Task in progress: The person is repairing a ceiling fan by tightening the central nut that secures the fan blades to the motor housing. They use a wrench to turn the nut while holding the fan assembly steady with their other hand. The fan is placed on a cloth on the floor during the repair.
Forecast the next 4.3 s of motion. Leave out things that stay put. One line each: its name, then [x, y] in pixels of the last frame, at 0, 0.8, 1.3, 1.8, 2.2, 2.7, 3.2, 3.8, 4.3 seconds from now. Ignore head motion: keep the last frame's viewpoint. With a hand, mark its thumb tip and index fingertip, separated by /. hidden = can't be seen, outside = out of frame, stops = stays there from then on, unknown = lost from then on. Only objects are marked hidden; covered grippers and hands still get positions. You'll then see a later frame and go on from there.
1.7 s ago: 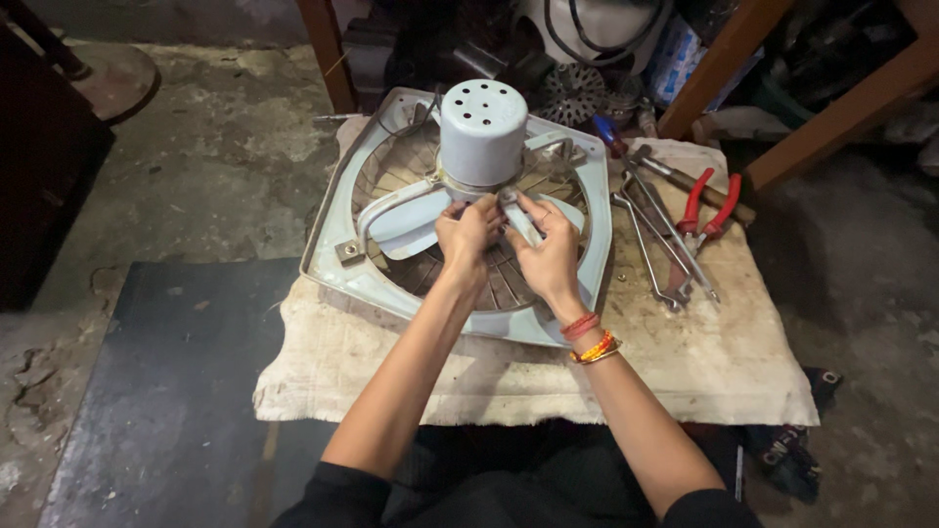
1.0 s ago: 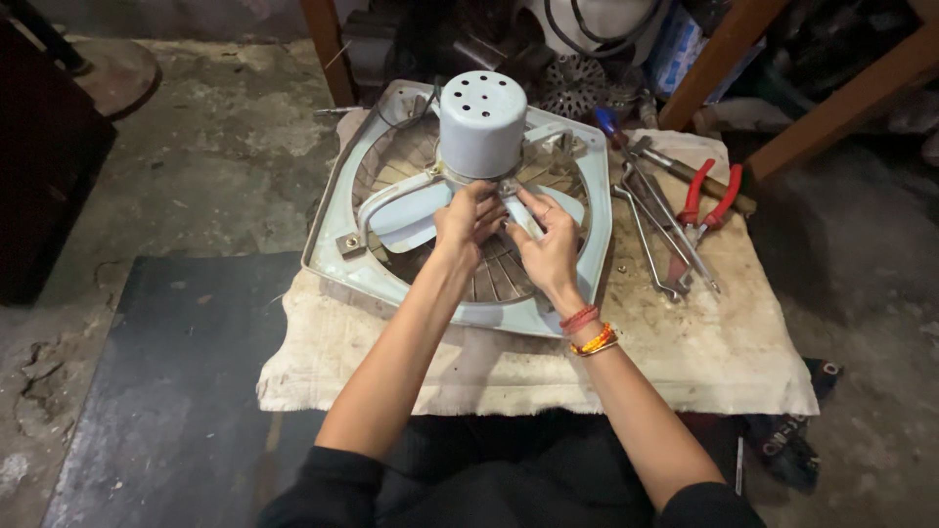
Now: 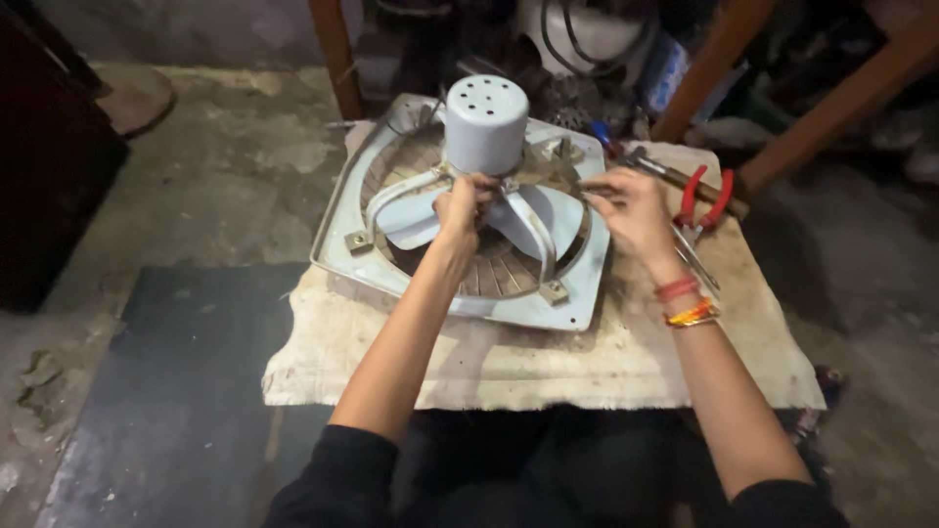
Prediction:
small metal nut: [582, 188] [509, 171] [511, 170] [511, 171] [510, 169] [510, 171] [512, 170] [507, 170] [504, 172]
left hand: [476, 180]/[489, 183] [487, 165]/[490, 175] [490, 163]/[494, 173] [487, 166]/[495, 172] stops
right hand: [593, 200]/[585, 185] [517, 174]/[523, 161] [518, 178]/[521, 149] [518, 178]/[526, 146] [517, 179]/[528, 145] [517, 180]/[529, 148] [520, 182]/[524, 145] [515, 180]/[515, 143] [510, 183]/[510, 150]

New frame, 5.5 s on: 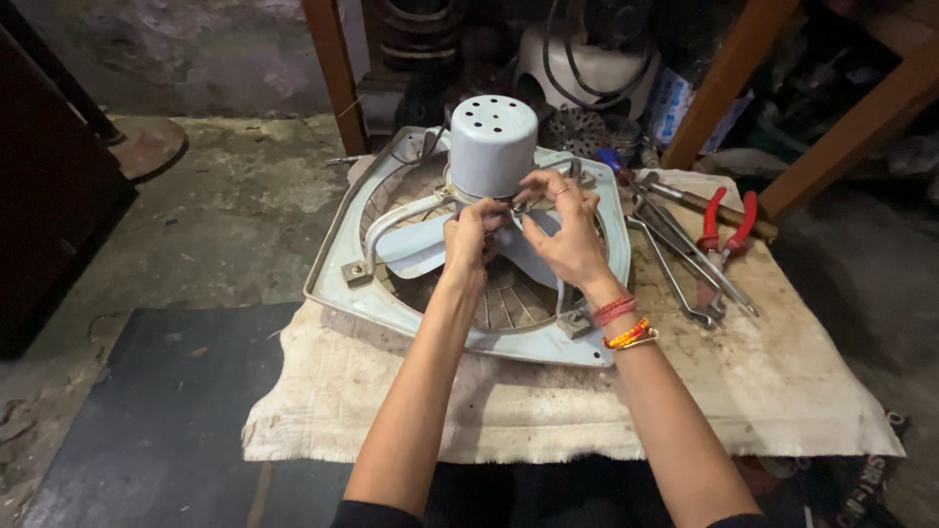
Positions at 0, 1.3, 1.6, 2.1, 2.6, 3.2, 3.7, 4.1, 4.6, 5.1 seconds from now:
silver offset ring wrench: [679, 258] [679, 258] [679, 258] [678, 251] [676, 246] [625, 184] [613, 178] [612, 247] stops
right hand: [523, 222]/[527, 182] [523, 213]/[520, 185] [523, 214]/[524, 190] [629, 203]/[634, 189] [658, 241]/[659, 228] [601, 199]/[558, 181] [586, 198]/[553, 180] [555, 215]/[565, 224] [556, 221]/[558, 213] [559, 216]/[565, 210]

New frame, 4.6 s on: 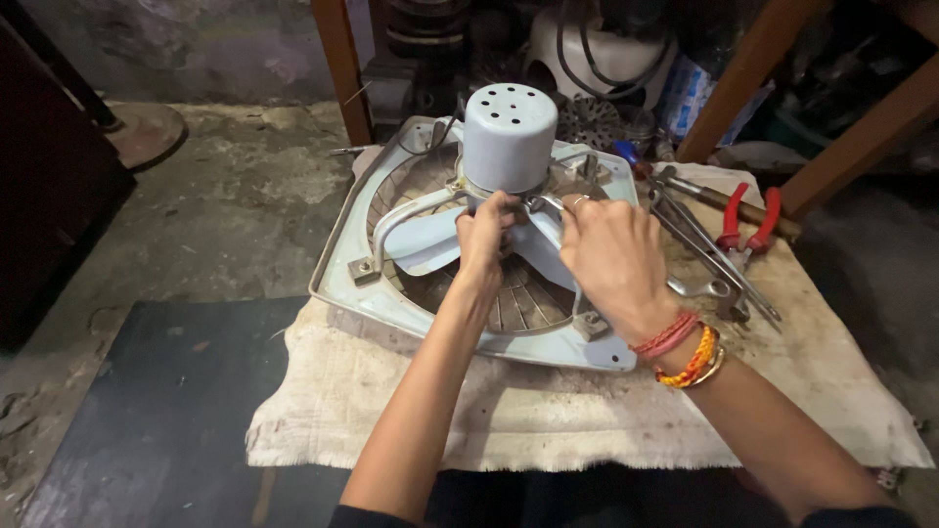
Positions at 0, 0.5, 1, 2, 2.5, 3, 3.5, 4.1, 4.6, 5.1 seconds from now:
silver offset ring wrench: [625, 248] [630, 248] [638, 173] [631, 178] [638, 210] [636, 231] [631, 170] [618, 145] [613, 156] [616, 154]
right hand: [565, 215]/[567, 207] [569, 210]/[575, 204] [588, 182]/[568, 163] [588, 182]/[573, 171] [579, 194]/[573, 179] [577, 206]/[572, 190] [582, 179]/[566, 163] [571, 164]/[560, 161] [562, 170]/[560, 175] [559, 168]/[561, 180]

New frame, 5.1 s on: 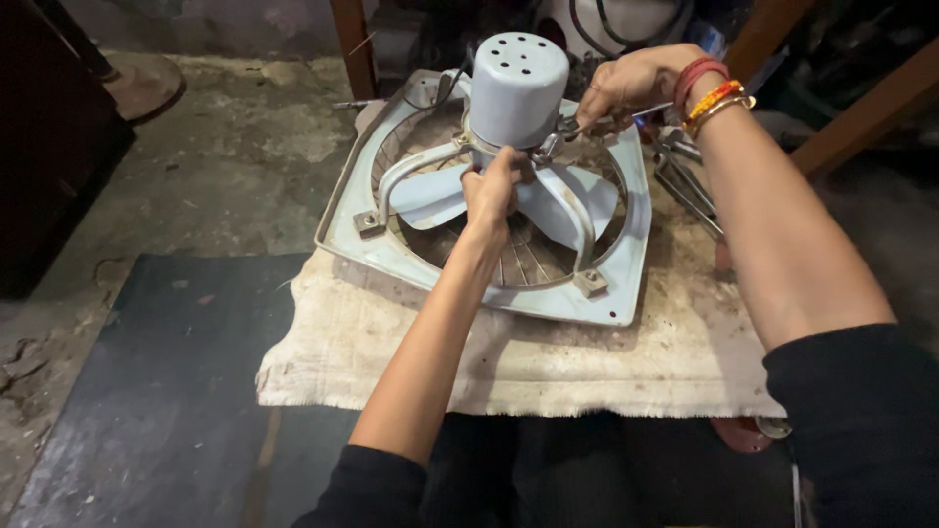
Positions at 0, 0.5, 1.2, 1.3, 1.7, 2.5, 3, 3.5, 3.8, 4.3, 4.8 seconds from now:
silver offset ring wrench: [624, 117] [626, 129] [636, 180] [643, 167] [654, 113] [620, 107] [631, 121] [644, 187] [663, 162] [686, 139] [639, 112]
left hand: [516, 151]/[520, 167] [512, 150]/[524, 159] [516, 149]/[502, 160] [518, 151]/[502, 162] [517, 151]/[524, 160] [517, 153]/[524, 164] [518, 152]/[524, 161] [514, 149]/[524, 157] [521, 152]/[522, 168] [520, 145]/[485, 181] [516, 143]/[520, 180]
right hand: [565, 133]/[566, 145] [577, 136]/[588, 147] [583, 161]/[582, 187] [587, 156]/[583, 177] [609, 131]/[586, 114] [571, 135]/[563, 135] [585, 137]/[569, 127] [585, 164]/[584, 145] [585, 154]/[583, 135] [612, 127]/[609, 106] [592, 137]/[574, 123]

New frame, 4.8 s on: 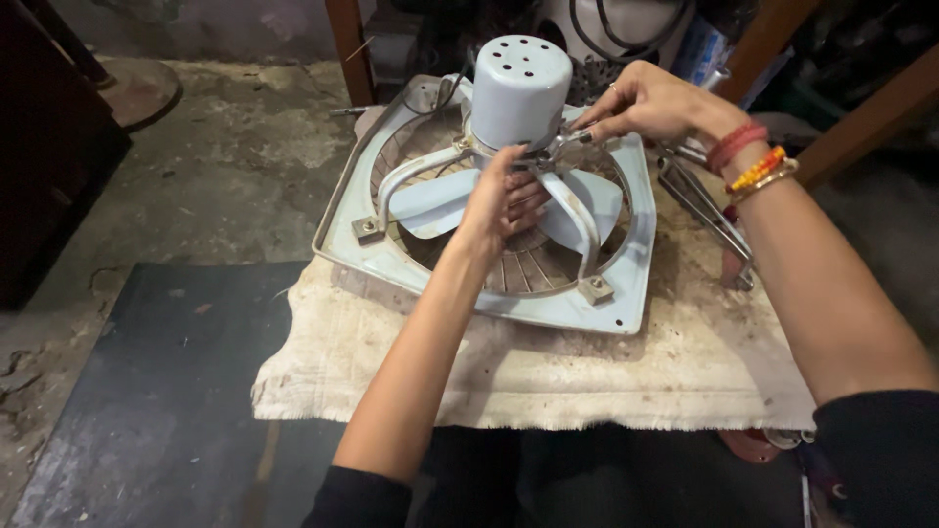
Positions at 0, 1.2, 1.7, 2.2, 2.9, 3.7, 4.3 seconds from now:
silver offset ring wrench: [640, 114] [635, 155] [636, 132] [637, 132] [683, 133] [612, 115] [656, 161]
right hand: [593, 140]/[575, 126] [587, 170]/[585, 179] [582, 134]/[571, 140] [578, 131]/[564, 131] [608, 134]/[592, 119] [569, 135]/[570, 144] [586, 154]/[584, 147]

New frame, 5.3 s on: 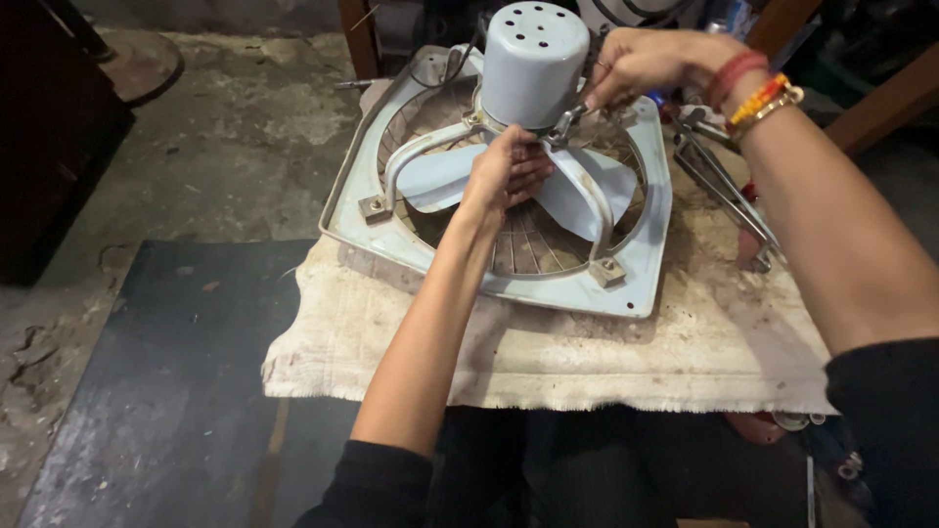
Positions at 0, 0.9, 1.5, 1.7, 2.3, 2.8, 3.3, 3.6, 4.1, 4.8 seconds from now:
silver offset ring wrench: [637, 81] [634, 92] [649, 121] [654, 134] [686, 99] [635, 88] [645, 94] [633, 91] [634, 90] [654, 106]
right hand: [582, 111]/[583, 117] [590, 121]/[606, 131] [577, 123]/[574, 122] [581, 125]/[584, 117] [608, 89]/[611, 79] [576, 114]/[576, 119] [581, 111]/[585, 135] [591, 113]/[604, 127] [580, 114]/[607, 123] [583, 122]/[582, 131]

